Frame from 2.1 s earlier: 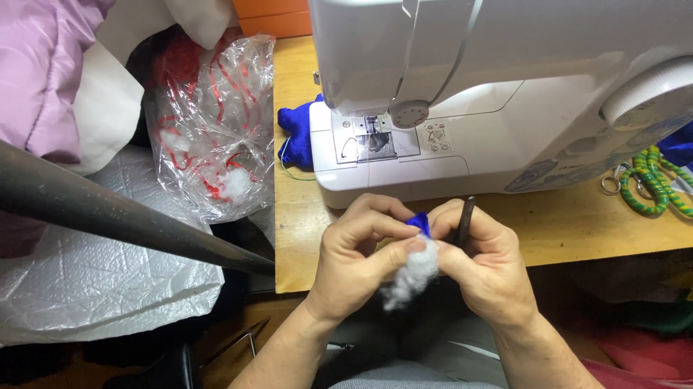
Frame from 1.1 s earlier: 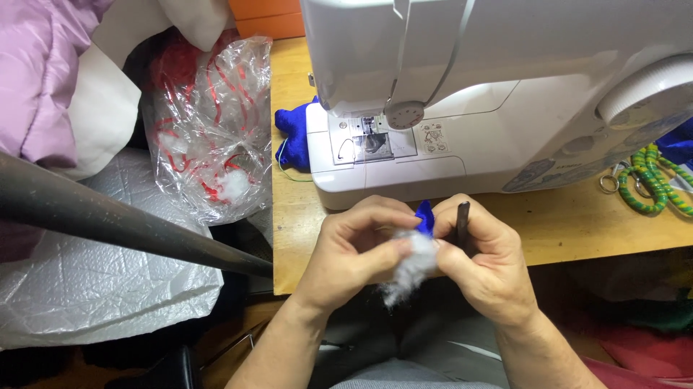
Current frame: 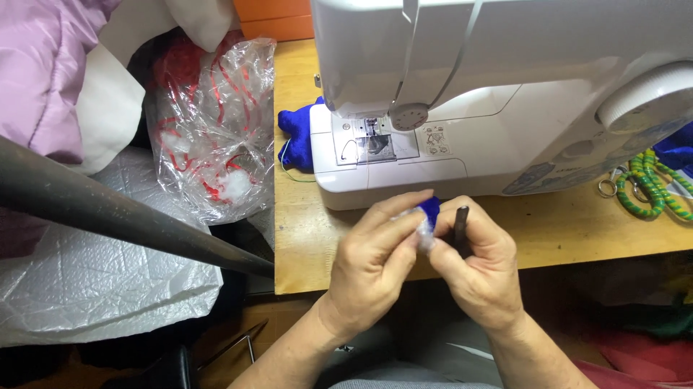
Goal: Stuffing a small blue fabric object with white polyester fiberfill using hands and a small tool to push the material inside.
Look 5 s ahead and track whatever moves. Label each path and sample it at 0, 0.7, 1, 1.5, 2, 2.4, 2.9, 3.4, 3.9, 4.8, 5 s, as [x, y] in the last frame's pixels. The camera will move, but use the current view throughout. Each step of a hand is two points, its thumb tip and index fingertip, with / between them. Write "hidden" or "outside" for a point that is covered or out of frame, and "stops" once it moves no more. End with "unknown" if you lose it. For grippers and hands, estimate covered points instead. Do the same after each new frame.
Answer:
small wavy blue fabric piece: [430, 210] [429, 206] [431, 208] [418, 226] [434, 213] [415, 217] [418, 229] [411, 219] [424, 238] [419, 242] [402, 228]
clump of white fiberfill: [421, 230] [426, 225] [425, 222] [420, 239] [442, 248] [435, 252] [429, 261] [438, 223] [454, 239] [447, 262] [434, 247]
thin black stuffing tool: [460, 229] [462, 230] [463, 226] [470, 227] [506, 223] [496, 220] [482, 226] [493, 235] [491, 228] [497, 245] [471, 227]
left hand: [415, 234]/[432, 215] [417, 239]/[428, 221] [410, 233]/[430, 218] [409, 232]/[411, 223] [418, 241]/[417, 230] [413, 227]/[416, 194] [418, 229]/[419, 222] [407, 220]/[403, 211] [429, 243]/[412, 228] [435, 259]/[434, 236] [412, 241]/[407, 217]
right hand: [427, 236]/[432, 240] [432, 236]/[435, 239] [430, 235]/[433, 238] [423, 239]/[425, 220] [451, 221]/[462, 215] [443, 230]/[446, 220] [435, 235]/[439, 222] [443, 230]/[441, 222] [446, 242]/[434, 228] [433, 250]/[454, 249] [463, 258]/[440, 198]

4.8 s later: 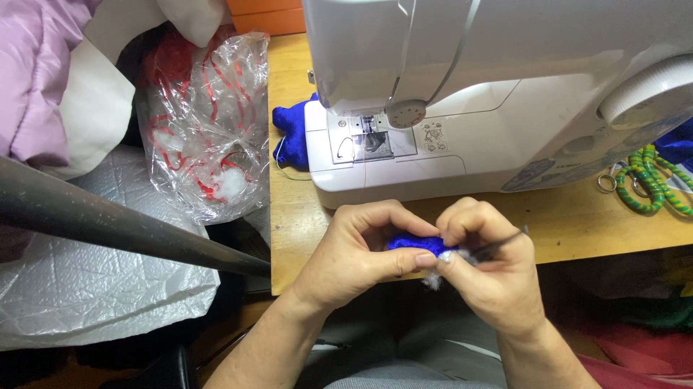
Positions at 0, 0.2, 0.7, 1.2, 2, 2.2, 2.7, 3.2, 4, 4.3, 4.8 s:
small wavy blue fabric piece: [417, 243] [400, 229] [404, 224] [400, 236] [405, 232] [410, 231] [397, 211] [402, 224] [409, 202] [425, 209] [411, 200]
clump of white fiberfill: [445, 264] [432, 248] [428, 243] [429, 256] [426, 253] [431, 249] [415, 240] [417, 252] [428, 241] [450, 243] [438, 236]
thin black stuffing tool: [496, 245] [469, 227] [476, 253] [447, 250] hidden hidden hidden hidden [474, 258] [476, 263] [465, 251]
left hand: [433, 261]/[432, 237] [409, 242]/[404, 217] [411, 236]/[404, 214] [421, 243]/[425, 231] [425, 236]/[421, 243] [431, 236]/[431, 236] [400, 219]/[386, 208] [385, 227]/[380, 163] [403, 215]/[400, 203] [432, 238]/[419, 209] [414, 228]/[404, 206]
right hand: [431, 251]/[453, 250] [462, 259]/[438, 197] [453, 253]/[441, 231] [447, 257]/[435, 247] [439, 243]/[438, 247] [439, 243]/[431, 241] [430, 238]/[418, 217] [435, 251]/[421, 238] [453, 257]/[442, 238] [451, 254]/[446, 246] [478, 235]/[467, 217]

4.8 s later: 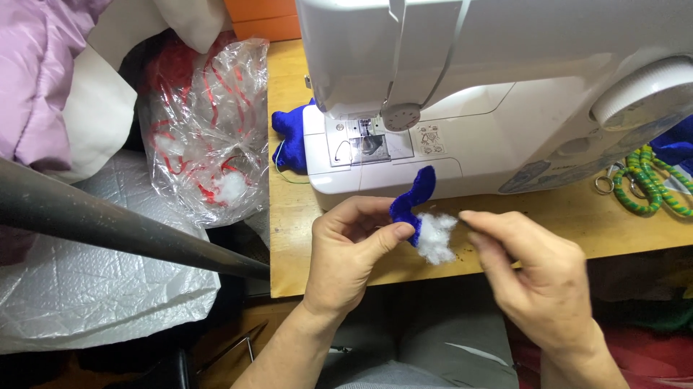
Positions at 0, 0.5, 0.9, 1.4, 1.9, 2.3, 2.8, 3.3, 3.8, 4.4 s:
small wavy blue fabric piece: [408, 202] [407, 198] [422, 203] [430, 193] [422, 199] [427, 205] [421, 193] [400, 208] [407, 202] [412, 197]
clump of white fiberfill: [435, 238] [425, 241] [437, 243] [449, 241] [407, 228] [417, 236] [421, 233] [425, 237] [428, 218] [418, 237]
thin black stuffing tool: [462, 252] [451, 239] [448, 239] [445, 240] [442, 240] [434, 244] [444, 239] [435, 236] stops
left hand: [412, 230]/[402, 208] [405, 223]/[395, 202] [422, 233]/[413, 208] [431, 234]/[409, 230] [399, 222]/[397, 204] [401, 231]/[403, 217] [403, 229]/[409, 215] [412, 237]/[414, 222] [416, 243]/[418, 238] [391, 225]/[401, 217]
right hand: [475, 237]/[463, 219] [470, 246]/[452, 232] [463, 241]/[446, 220] [441, 240]/[443, 213] [451, 254]/[431, 216] [452, 259]/[427, 214] [449, 258]/[426, 210] [441, 248]/[420, 211] [430, 241]/[427, 220] [442, 247]/[428, 207]

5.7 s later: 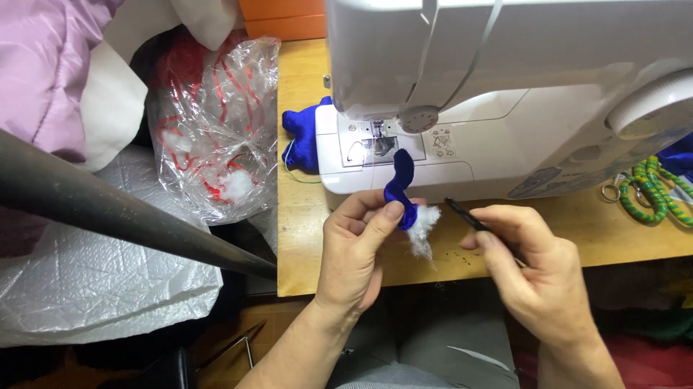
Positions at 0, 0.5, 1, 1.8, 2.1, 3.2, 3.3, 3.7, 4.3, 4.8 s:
small wavy blue fabric piece: [397, 189] [415, 195] [422, 197] [407, 206] [406, 203] [436, 193] [432, 203] [460, 226] [469, 222] [446, 215]
clump of white fiberfill: [422, 228] [424, 241] [440, 237] [428, 242] [422, 247] [411, 226] [403, 223] [416, 244] [439, 236] [422, 233]
thin black stuffing tool: [483, 229] [470, 235] [457, 242] [479, 236] [489, 267] [456, 243] [454, 241] [495, 213] [510, 202] [478, 200]
left hand: [399, 206]/[400, 198] [413, 220]/[410, 203] [427, 227]/[420, 212] [401, 205]/[406, 208] [402, 201]/[407, 209] [419, 219]/[415, 196] [407, 217]/[408, 195] [430, 234]/[426, 231] [426, 241]/[425, 239] [416, 225]/[410, 221]
right hand: [481, 239]/[476, 216] [467, 252]/[444, 233] [449, 248]/[445, 228] [474, 244]/[466, 220] [466, 250]/[448, 233] [461, 245]/[438, 211] [459, 252]/[443, 224] [443, 236]/[448, 211] [459, 224]/[457, 213] [452, 223]/[438, 193]

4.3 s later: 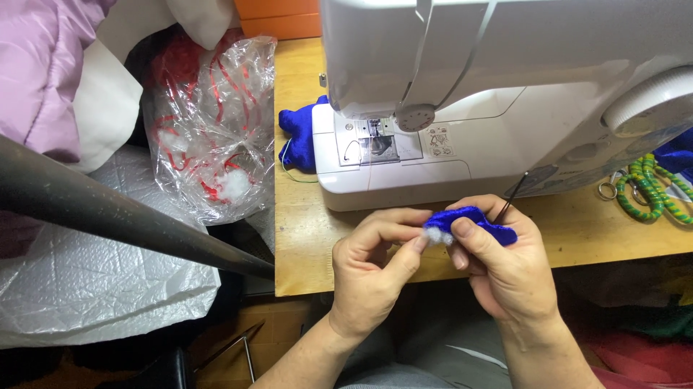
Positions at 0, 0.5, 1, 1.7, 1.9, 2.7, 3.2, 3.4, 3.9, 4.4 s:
small wavy blue fabric piece: [468, 221] [444, 215] [440, 200] [418, 217] [423, 215] [431, 245] [426, 225] [428, 227] [427, 247] [442, 252]
clump of white fiberfill: [437, 236] [421, 233] [423, 227] hidden hidden hidden hidden hidden hidden hidden
thin black stuffing tool: [509, 201] [477, 200] [441, 237] hidden hidden hidden [481, 258] hidden hidden hidden
left hand: [425, 241]/[424, 239] [415, 224]/[408, 221] [411, 225]/[417, 213] [441, 256]/[439, 246] [440, 256]/[445, 245] [444, 250]/[439, 245] [430, 232]/[426, 218] [432, 234]/[428, 219] [443, 253]/[443, 249] [441, 252]/[448, 246]
right hand: [458, 223]/[456, 212] [451, 223]/[437, 192] [450, 255]/[435, 210] [446, 251]/[433, 225] [449, 250]/[443, 228] [451, 264]/[447, 259] [465, 257]/[462, 239] [462, 253]/[455, 242] [462, 266]/[447, 257] [493, 249]/[474, 244]

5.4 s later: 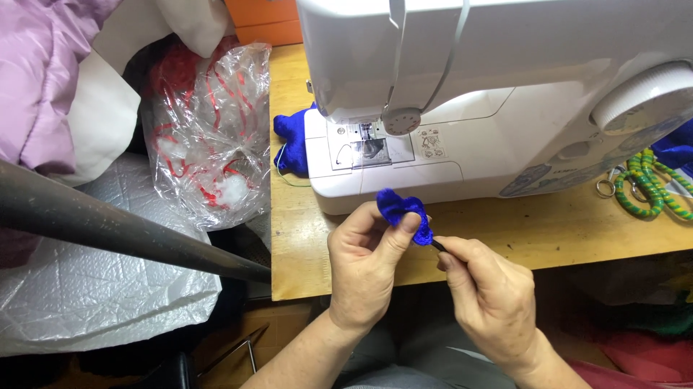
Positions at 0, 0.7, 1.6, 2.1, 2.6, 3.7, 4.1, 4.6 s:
small wavy blue fabric piece: [404, 212] [411, 200] [412, 212] [417, 204] [426, 213] [394, 197] [402, 198] [402, 197]
clump of white fiberfill: hidden [426, 223] [425, 233] [429, 239] [447, 246] [426, 218] [425, 226] [423, 229]
thin black stuffing tool: [442, 249] [436, 236] [436, 246] [436, 251] hidden [456, 239] [444, 244] [450, 246]
left hand: [416, 219]/[416, 212] [415, 221]/[411, 220] [408, 231]/[408, 246] [414, 216]/[410, 220] [426, 227]/[418, 242] [395, 206]/[391, 199] [406, 212]/[397, 197] [406, 210]/[399, 194]
right hand: [446, 258]/[439, 242] [439, 249]/[435, 237] [438, 246]/[432, 216] [437, 258]/[425, 240] [436, 258]/[432, 253] [467, 263]/[459, 235] [456, 258]/[440, 235] [462, 257]/[445, 236]

